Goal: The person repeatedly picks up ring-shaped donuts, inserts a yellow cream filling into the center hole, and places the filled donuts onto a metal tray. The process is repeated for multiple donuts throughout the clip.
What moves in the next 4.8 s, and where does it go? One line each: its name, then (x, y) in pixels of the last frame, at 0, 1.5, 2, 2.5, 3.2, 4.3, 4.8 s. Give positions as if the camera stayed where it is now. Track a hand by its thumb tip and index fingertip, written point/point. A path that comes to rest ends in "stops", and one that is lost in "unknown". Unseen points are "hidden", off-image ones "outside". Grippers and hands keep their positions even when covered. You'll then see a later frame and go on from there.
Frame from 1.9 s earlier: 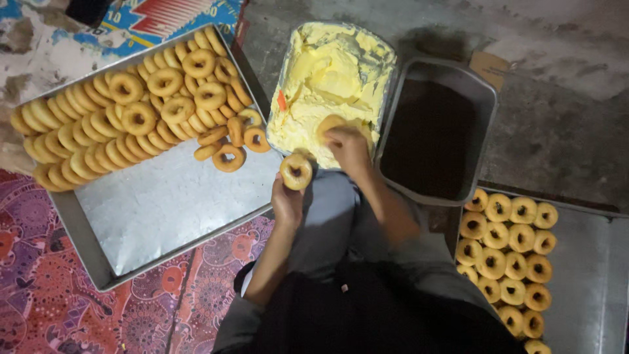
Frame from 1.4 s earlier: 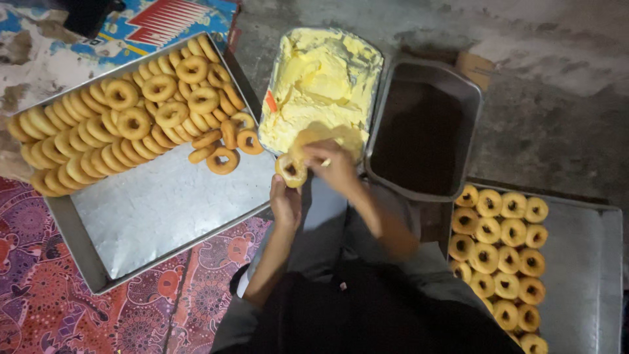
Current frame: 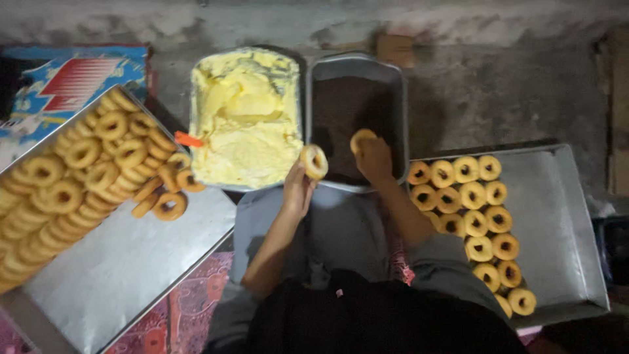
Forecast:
large metal tray of plain donuts: (93, 224) (93, 224) (93, 224) (95, 228) (105, 230) (90, 256) (90, 256)
golden ring donut: (364, 143) (535, 172) (516, 165) (503, 162) stops
left hand: (302, 163)/(311, 153) (247, 221)/(249, 213) (192, 232)/(190, 230) (224, 227)/(202, 231) (157, 293)/(155, 292) (213, 232)/(203, 216) (213, 243)/(202, 225)
right hand: (357, 148)/(357, 143) (543, 168)/(544, 167) (519, 158)/(518, 151) (512, 196)/(531, 192) (464, 208)/(470, 202) (426, 206)/(431, 198) (291, 233)/(288, 226)

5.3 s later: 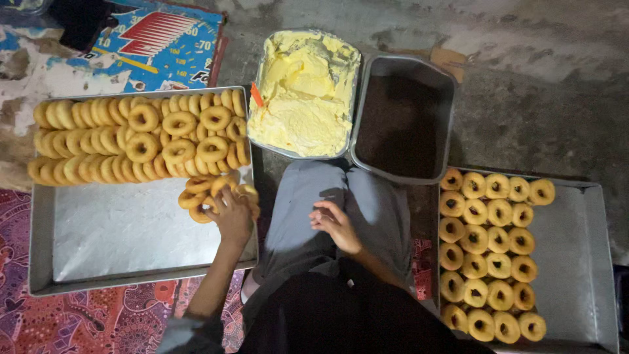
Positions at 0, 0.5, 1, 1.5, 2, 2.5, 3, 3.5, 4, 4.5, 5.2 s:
golden ring donut: (246, 205) (311, 215) (305, 213) (269, 181) (277, 163) (276, 163) (280, 169) (278, 170) (308, 169) (338, 174) (390, 134)
golden ring donut: (246, 194) (316, 191) (311, 125) (290, 124) (292, 122) (306, 118) (311, 119) (298, 155) (322, 171) (359, 171) (413, 158)
left hand: (251, 207)/(245, 195) (284, 193)/(292, 189) (304, 211)/(311, 195) (249, 170)/(267, 165) (255, 160)/(274, 152) (259, 163)/(272, 153) (266, 169)/(276, 158) (262, 171)/(273, 161) (305, 178)/(310, 184) (330, 178)/(338, 170) (388, 139)/(397, 128)
right hand: (319, 216)/(315, 206) (324, 191)/(324, 178) (307, 135)/(309, 121) (288, 135)/(284, 128) (295, 134)/(291, 127) (307, 131)/(297, 123) (310, 134)/(301, 127) (301, 172)/(291, 162) (327, 183)/(333, 164) (364, 181)/(362, 166) (421, 156)/(424, 149)

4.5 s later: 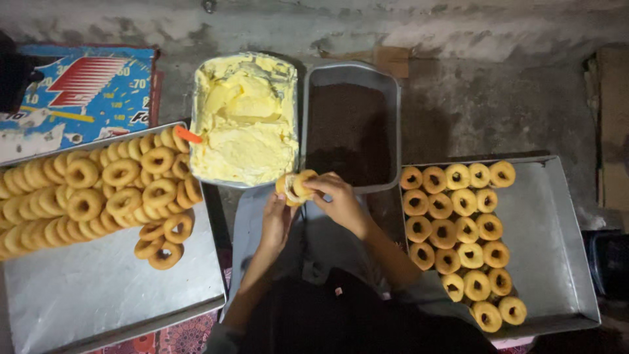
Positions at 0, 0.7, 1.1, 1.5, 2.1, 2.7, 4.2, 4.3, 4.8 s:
golden ring donut: (289, 189) (337, 136) (337, 144) (356, 145) hidden hidden hidden hidden hidden
golden ring donut: (306, 184) (365, 153) (355, 135) (360, 136) (520, 204) (498, 194) stops
golden ring donut: hidden hidden hidden hidden hidden hidden (195, 229) (197, 233) (237, 228)
golden ring donut: (178, 227) (178, 227) (178, 227) (178, 227) (178, 227) (178, 227) (184, 223) (180, 227) (246, 210)
left hand: (281, 195)/(290, 185) (336, 141)/(342, 129) (326, 148)/(335, 142) (345, 142)/(352, 139) (277, 213)/(250, 205) (183, 238)/(167, 253) (211, 229)/(198, 229) (209, 233)/(199, 223) (217, 231)/(225, 216)
right hand: (311, 194)/(305, 181) (372, 151)/(373, 143) (359, 144)/(364, 131) (375, 135)/(375, 129) (528, 197)/(523, 194) (510, 184)/(530, 184) (283, 217)/(281, 212) (273, 219)/(270, 214) (261, 219)/(258, 200)

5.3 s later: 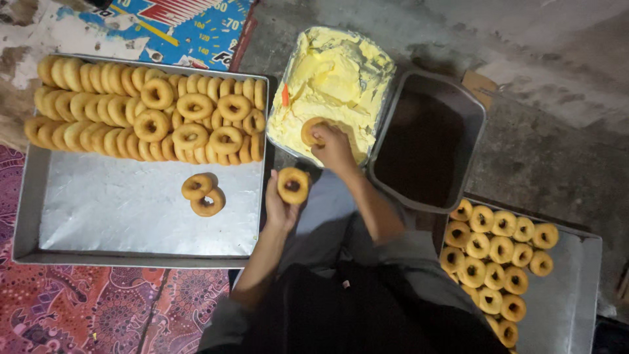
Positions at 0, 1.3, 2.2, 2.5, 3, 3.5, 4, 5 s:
golden ring donut: (293, 185) (294, 162) (405, 157) (414, 143) (425, 159) hidden hidden hidden
golden ring donut: (316, 132) (317, 159) (439, 170) (441, 170) (448, 151) (553, 243) (563, 297) (549, 283)
left hand: (271, 174)/(290, 174) (286, 166)/(293, 155) (403, 161)/(402, 161) (414, 145)/(417, 137) (415, 154)/(427, 152) (383, 166)/(386, 165) (187, 237)/(183, 238) (215, 173)/(211, 173)
right hand: (312, 143)/(312, 130) (317, 175)/(310, 165) (428, 172)/(431, 168) (450, 176)/(448, 167) (463, 153)/(479, 143) (542, 245)/(553, 241) (568, 287)/(559, 280) (407, 171)/(406, 155)

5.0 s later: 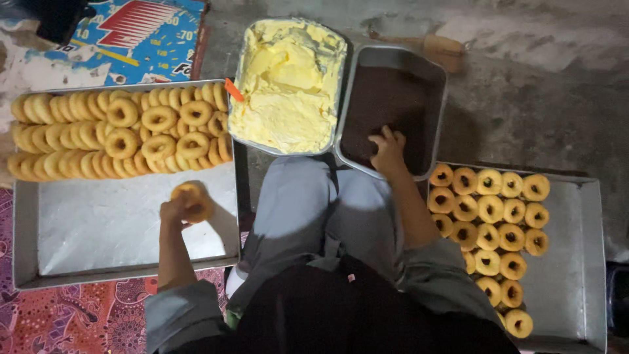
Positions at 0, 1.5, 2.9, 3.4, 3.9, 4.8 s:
golden ring donut: (197, 208) (262, 174) (261, 167) (271, 168) (350, 141) (378, 144)
golden ring donut: (187, 197) (267, 138) (277, 156) (280, 135) (408, 148) (401, 128)
left hand: (191, 186)/(190, 187) (239, 166)/(258, 162) (241, 166)/(257, 155) (249, 167)/(264, 160) (347, 137)/(350, 143) (372, 138)/(382, 133)
right hand: (377, 155)/(372, 139) (268, 149)/(263, 139) (281, 173)/(271, 165) (287, 148)/(279, 140) (401, 157)/(403, 148) (401, 137)/(418, 120)

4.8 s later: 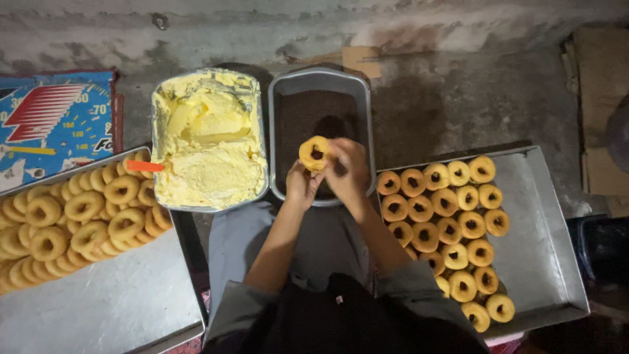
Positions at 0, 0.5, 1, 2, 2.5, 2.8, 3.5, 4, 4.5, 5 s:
golden ring donut: (316, 151) (495, 168) (532, 172) (483, 166) stops
golden ring donut: (88, 236) (88, 236) hidden hidden (250, 240) (201, 240) (194, 216) (194, 217) (227, 211) (310, 142)
golden ring donut: (126, 223) (126, 223) (126, 223) (88, 219) (240, 235) (200, 234) (196, 171) (199, 171) (214, 211) (349, 162)
left hand: (304, 157)/(312, 150) (274, 203)/(281, 198) (140, 313)/(140, 313) (91, 224)/(51, 246) (232, 240)/(224, 227) (180, 238)/(197, 226) (174, 222)/(184, 207) (168, 222)/(183, 207) (208, 209)/(223, 198) (314, 153)/(308, 144)
right hand: (324, 157)/(333, 137) (501, 175)/(498, 169) (539, 160)/(529, 155) (429, 184)/(439, 182) (257, 216)/(253, 209) (209, 248)/(204, 233) (203, 183)/(191, 177) (202, 180)/(191, 174) (233, 220)/(220, 215) (358, 165)/(355, 157)

